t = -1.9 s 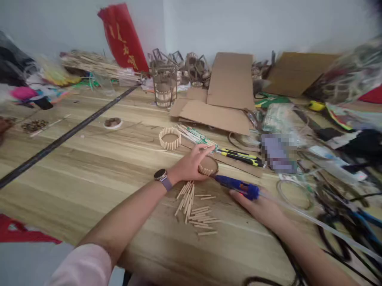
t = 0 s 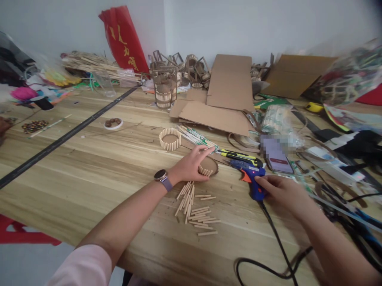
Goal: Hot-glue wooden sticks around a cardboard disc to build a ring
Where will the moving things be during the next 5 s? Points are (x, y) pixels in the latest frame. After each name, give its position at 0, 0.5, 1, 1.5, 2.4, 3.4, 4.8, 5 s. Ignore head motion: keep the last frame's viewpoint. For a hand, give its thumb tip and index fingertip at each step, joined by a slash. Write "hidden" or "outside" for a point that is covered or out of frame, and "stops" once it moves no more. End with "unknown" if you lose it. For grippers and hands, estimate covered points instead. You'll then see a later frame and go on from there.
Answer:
short wooden stick: (208, 199) (209, 201) (210, 203) (226, 179) (212, 173) stops
right hand: (255, 176)/(260, 189) (210, 199)/(211, 206) (216, 200)/(216, 203) (225, 181)/(220, 179) (214, 173)/(209, 175) (214, 174)/(210, 174) (244, 180)/(257, 184) (246, 182)/(255, 186)

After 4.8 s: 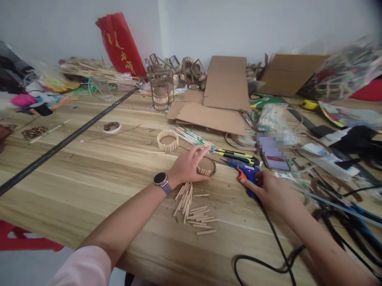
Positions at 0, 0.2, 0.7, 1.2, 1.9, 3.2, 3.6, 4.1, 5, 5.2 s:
blue hot glue gun: (247, 171) (246, 171) (254, 164) (243, 175) (240, 183) (238, 183) (238, 182) (240, 181) (246, 170) (246, 170)
right hand: (241, 178)/(254, 182) (243, 181)/(252, 184) (257, 167)/(249, 174) (238, 180)/(234, 194) (231, 188)/(236, 201) (229, 188)/(237, 201) (229, 188)/(235, 198) (230, 184)/(236, 196) (208, 196)/(206, 203) (203, 195)/(200, 202)

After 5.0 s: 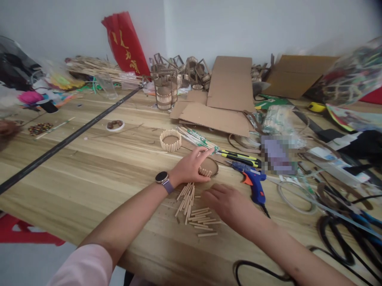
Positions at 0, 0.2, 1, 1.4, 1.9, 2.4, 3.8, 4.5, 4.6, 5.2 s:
blue hot glue gun: (252, 176) (252, 176) (252, 176) (252, 176) (252, 176) (252, 176) (252, 176) (252, 169) (252, 168) (252, 180)
short wooden stick: (199, 197) (204, 192) (224, 171) (213, 176) (212, 175) stops
right hand: (211, 198)/(209, 205) (206, 197)/(202, 203) (225, 176)/(221, 178) (218, 175)/(213, 178) (216, 175)/(211, 178) (216, 175)/(211, 177) (235, 168)/(233, 172) (248, 181)/(265, 182) (250, 181)/(262, 180) (241, 190)/(239, 195)

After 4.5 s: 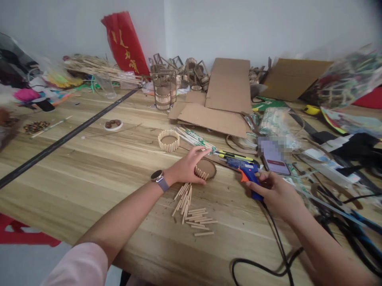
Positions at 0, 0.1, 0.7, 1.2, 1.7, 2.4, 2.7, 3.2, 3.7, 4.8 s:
blue hot glue gun: (247, 169) (247, 167) (247, 180) (243, 184) (238, 189) (237, 190) (236, 190) (237, 190) (237, 190) hidden
right hand: (244, 181)/(260, 182) (246, 181)/(258, 180) (237, 190)/(235, 195) (232, 190)/(231, 193) (229, 193)/(228, 196) (227, 193)/(232, 197) stops

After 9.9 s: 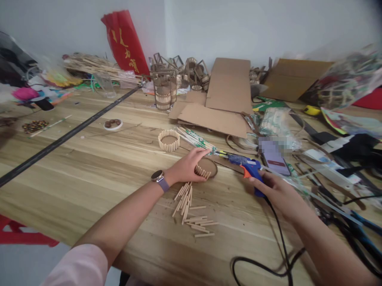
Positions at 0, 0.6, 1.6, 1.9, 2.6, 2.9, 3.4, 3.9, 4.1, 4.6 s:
blue hot glue gun: (246, 174) (246, 176) (242, 187) (241, 188) (240, 187) (240, 188) (240, 188) (239, 189) (249, 180) (245, 173)

